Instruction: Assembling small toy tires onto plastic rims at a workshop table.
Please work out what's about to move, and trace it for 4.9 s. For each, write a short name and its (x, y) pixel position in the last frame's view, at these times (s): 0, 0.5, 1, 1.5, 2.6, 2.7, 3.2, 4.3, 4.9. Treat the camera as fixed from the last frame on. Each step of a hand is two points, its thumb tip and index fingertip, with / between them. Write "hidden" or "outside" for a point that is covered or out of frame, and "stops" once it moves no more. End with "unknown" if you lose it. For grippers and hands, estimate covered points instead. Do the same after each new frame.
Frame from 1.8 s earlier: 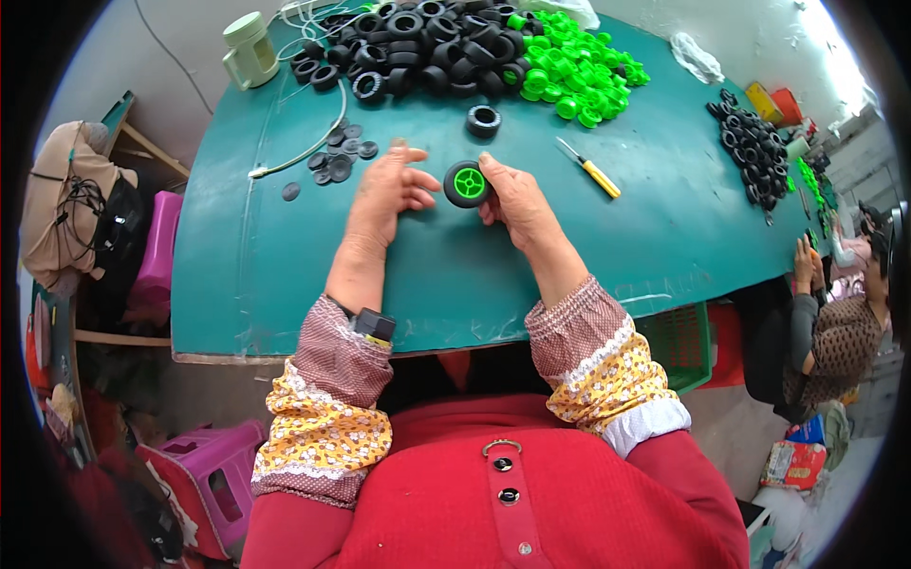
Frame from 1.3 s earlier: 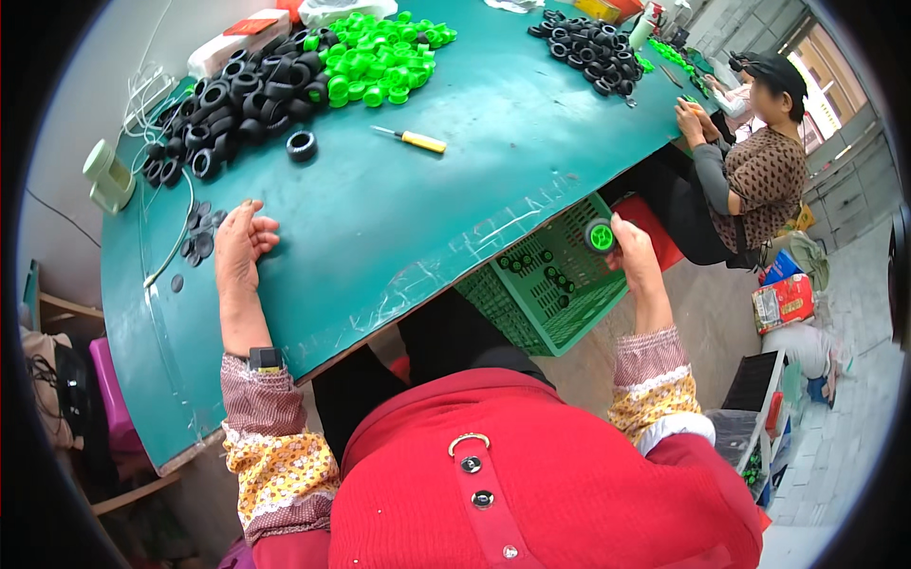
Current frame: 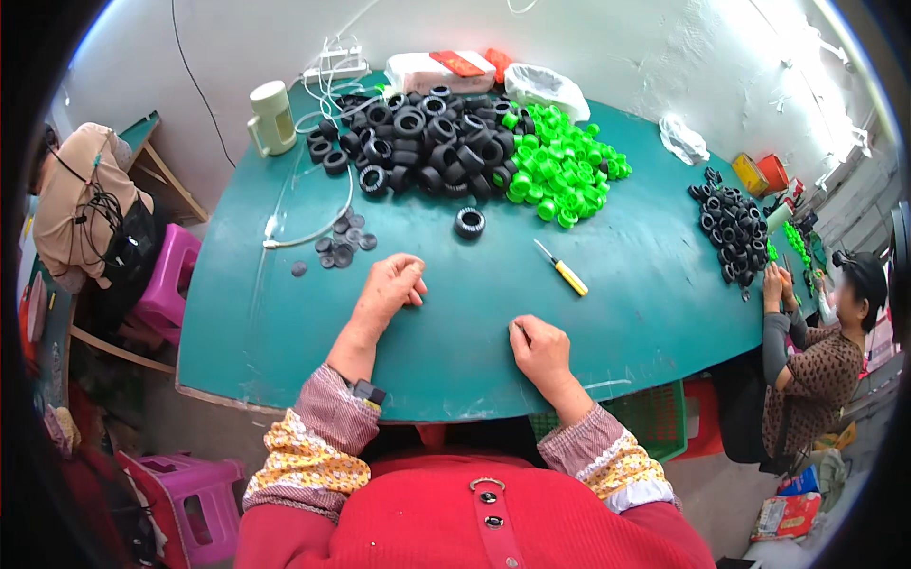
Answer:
black rubber toy tire: (470, 223) (470, 223) (444, 221) (429, 267) (422, 256) (417, 253) (435, 258) (445, 282) (421, 255)
green plastic rim: hidden hidden hidden (562, 198) (434, 251) (432, 251) (451, 265) (454, 285) (420, 255)
left hand: (421, 264)/(425, 269) (449, 251)/(444, 245) (442, 206)/(449, 202) (416, 249)/(432, 253) (420, 242)/(435, 242) (432, 251)/(433, 244) (452, 270)/(448, 249) (419, 252)/(464, 249) (434, 268)/(416, 215)
right hand: (517, 327)/(518, 327) (517, 318)/(519, 321) (513, 324)/(515, 325) (553, 202)/(564, 195) (435, 261)/(438, 245) (436, 264)/(438, 247) (483, 224)/(475, 227) (463, 209)/(437, 227) (459, 230)/(447, 238)

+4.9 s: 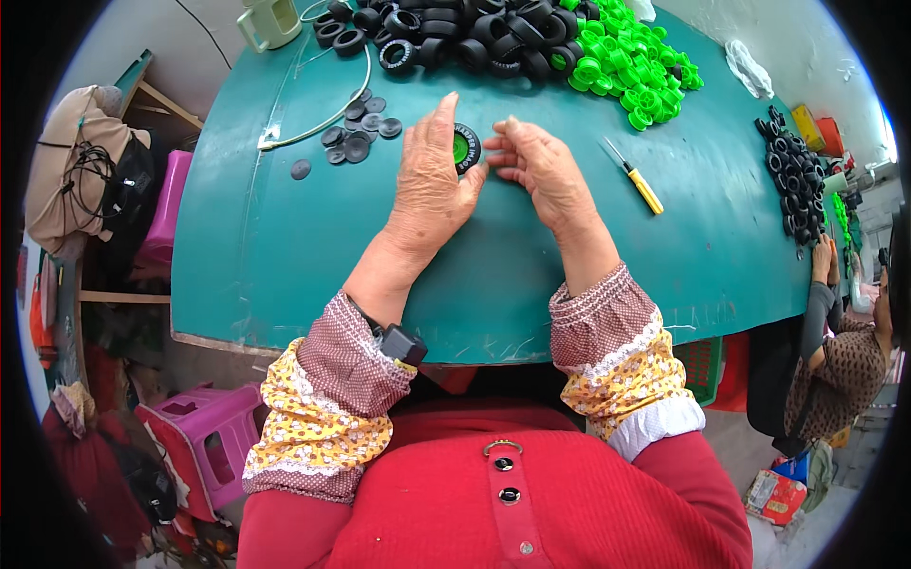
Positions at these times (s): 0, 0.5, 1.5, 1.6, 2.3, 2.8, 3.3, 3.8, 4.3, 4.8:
black rubber toy tire: (460, 148) (475, 155) (481, 171) (480, 169) (467, 159) (480, 168) (468, 152) (479, 163) (465, 148) (477, 159)
green plastic rim: (458, 148) (476, 157) (487, 176) (488, 173) (470, 165) (486, 173) (471, 153) (484, 168) (466, 148) (484, 164)
left hand: (476, 165)/(454, 96) (489, 168)/(485, 150) (504, 191)/(506, 187) (503, 188)/(505, 185) (497, 167)/(496, 161) (504, 192)/(501, 189) (483, 156)/(481, 161) (504, 182)/(503, 175) (478, 148)/(474, 154) (505, 173)/(499, 180)
right hand: (512, 117)/(493, 129) (497, 136)/(482, 135) (503, 138)/(475, 152) (503, 136)/(475, 151) (498, 133)/(466, 146) (505, 139)/(472, 158) (502, 132)/(480, 145) (505, 134)/(472, 151) (503, 132)/(481, 144) (506, 135)/(469, 143)

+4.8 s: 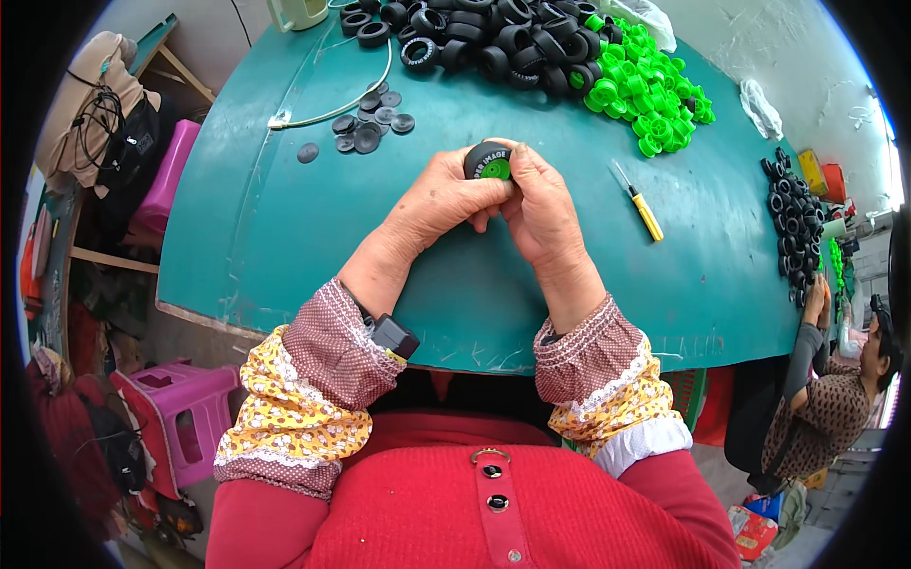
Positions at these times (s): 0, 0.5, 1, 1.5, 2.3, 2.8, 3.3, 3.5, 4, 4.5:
black rubber toy tire: (490, 165) (484, 155) (489, 164) (499, 172) (488, 159) (495, 163) (498, 151) (487, 157) (484, 182) (472, 173)
green plastic rim: (495, 171) (488, 158) (493, 168) (506, 179) (491, 163) (500, 167) (496, 150) (484, 157) (486, 180) (472, 171)
left hand: (516, 182)/(509, 189) (497, 169)/(494, 175) (505, 180)/(503, 179) (518, 196)/(515, 197) (506, 176)/(497, 177) (509, 180)/(505, 182) (453, 124)/(468, 144) (467, 144)/(474, 151) (476, 176)/(464, 147) (476, 188)/(464, 155)
right hand: (521, 144)/(484, 148) (518, 143)/(489, 151) (519, 141)/(490, 151) (527, 144)/(497, 161) (521, 138)/(490, 151) (529, 137)/(495, 156) (470, 178)/(496, 130) (464, 185)/(492, 133) (473, 204)/(494, 154) (476, 202)/(493, 157)

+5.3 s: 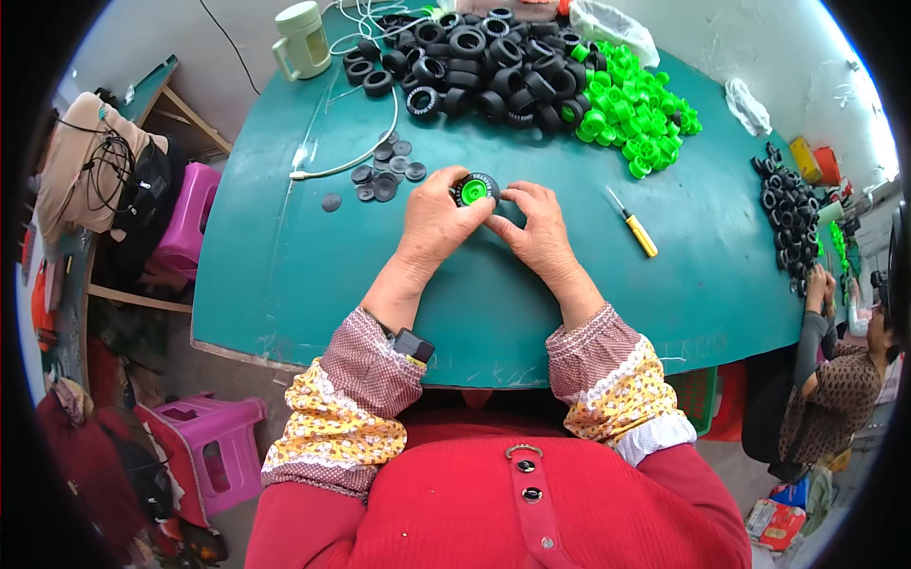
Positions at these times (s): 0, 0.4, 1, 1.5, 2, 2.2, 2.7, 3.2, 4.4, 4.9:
black rubber toy tire: (475, 192) (477, 179) (473, 194) (471, 202) (475, 203) (474, 204) (454, 173) (450, 179) stops
green plastic rim: (474, 192) (486, 182) (474, 194) (472, 203) (477, 203) (475, 204) (461, 177) (454, 185) (459, 190) (459, 192)
yellow-handled screwdriver: (633, 223) (633, 223) (633, 223) (633, 223) (633, 223) (633, 223) (627, 213) (522, 201) (504, 232) (504, 247)
left hand: (484, 200)/(468, 178) (474, 174)/(481, 168) (476, 180)/(489, 177) (483, 194)/(491, 189) (487, 194)/(492, 190) (482, 193)/(487, 190) (474, 177)/(469, 159) (470, 187)/(463, 171) (473, 196)/(471, 172) (468, 200)/(476, 166)
right hand: (488, 224)/(502, 193) (475, 208)/(496, 167) (466, 221)/(479, 171) (459, 230)/(472, 174) (459, 228)/(475, 179) (461, 228)/(477, 177) (624, 215)/(632, 206) (506, 197)/(498, 173) (495, 207)/(477, 186) (495, 213)/(472, 184)

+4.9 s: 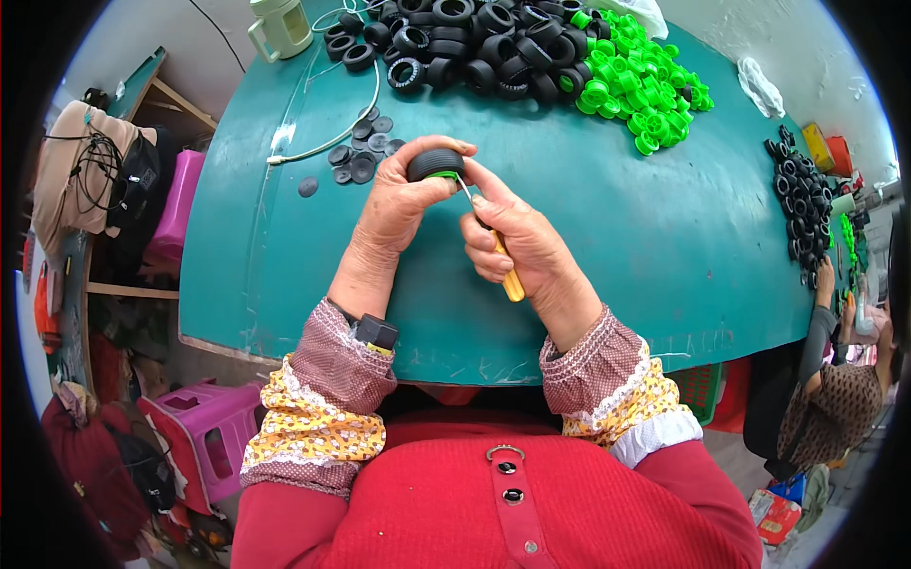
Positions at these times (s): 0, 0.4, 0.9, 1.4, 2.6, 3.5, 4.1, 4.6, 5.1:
black rubber toy tire: (436, 166) (443, 187) (451, 183) (457, 191) (469, 190) (471, 185) stops
green plastic rim: (443, 175) (448, 198) (456, 194) (462, 199) (473, 200) (475, 192) stops
yellow-handled screwdriver: (491, 239) (498, 246) (505, 240) (503, 235) (501, 228) (507, 220) stops
left hand: (453, 184)/(462, 146) (449, 203)/(474, 173) (462, 200)/(480, 169) (465, 202)/(472, 173) (481, 206)/(481, 179) (487, 196)/(486, 171) (490, 189)/(483, 164) (487, 193)/(478, 176) (485, 194)/(481, 164)
right hand: (482, 198)/(459, 166) (488, 211)/(463, 183) (490, 204)/(472, 178) (484, 203)/(478, 169) (487, 202)/(479, 174) (495, 195)/(491, 174) (496, 193)/(493, 172) (496, 194)/(494, 167) (493, 194)/(487, 173)

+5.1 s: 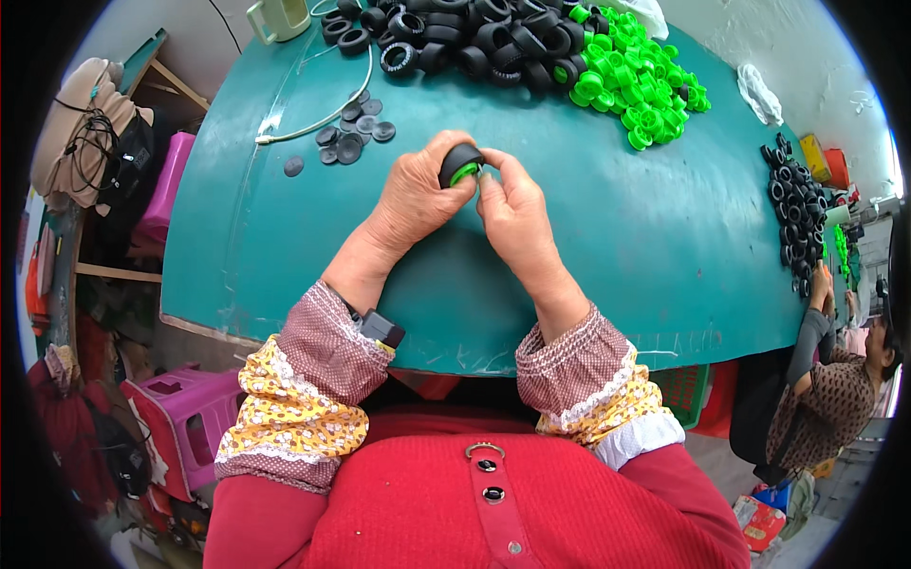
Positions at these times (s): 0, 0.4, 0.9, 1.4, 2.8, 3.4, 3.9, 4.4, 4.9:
black rubber toy tire: (461, 165) (460, 169) (467, 168) (446, 149) (475, 157) (698, 99) (703, 145) (686, 145) (750, 126)
green plastic rim: (464, 174) (467, 180) (472, 177) (446, 149) (475, 163) (704, 101) (709, 147) (692, 144) (759, 126)
yellow-handled screwdriver: (497, 202) (489, 206) (493, 203) (609, 190) (649, 171) stops
left hand: (472, 177)/(469, 147) (477, 177)/(470, 155) (470, 177)/(459, 167) (457, 149)/(463, 158) (472, 157)/(468, 151) (631, 358)/(625, 352) (642, 428)/(646, 405) (632, 468)/(643, 468) (621, 457)/(607, 452)
right hand: (480, 179)/(476, 157) (475, 181)/(475, 153) (481, 179)/(479, 155) (600, 188)/(600, 165) (489, 160)/(484, 142) (711, 105)/(694, 97) (720, 152)/(703, 143) (704, 149)/(685, 140) (780, 138)/(758, 123)

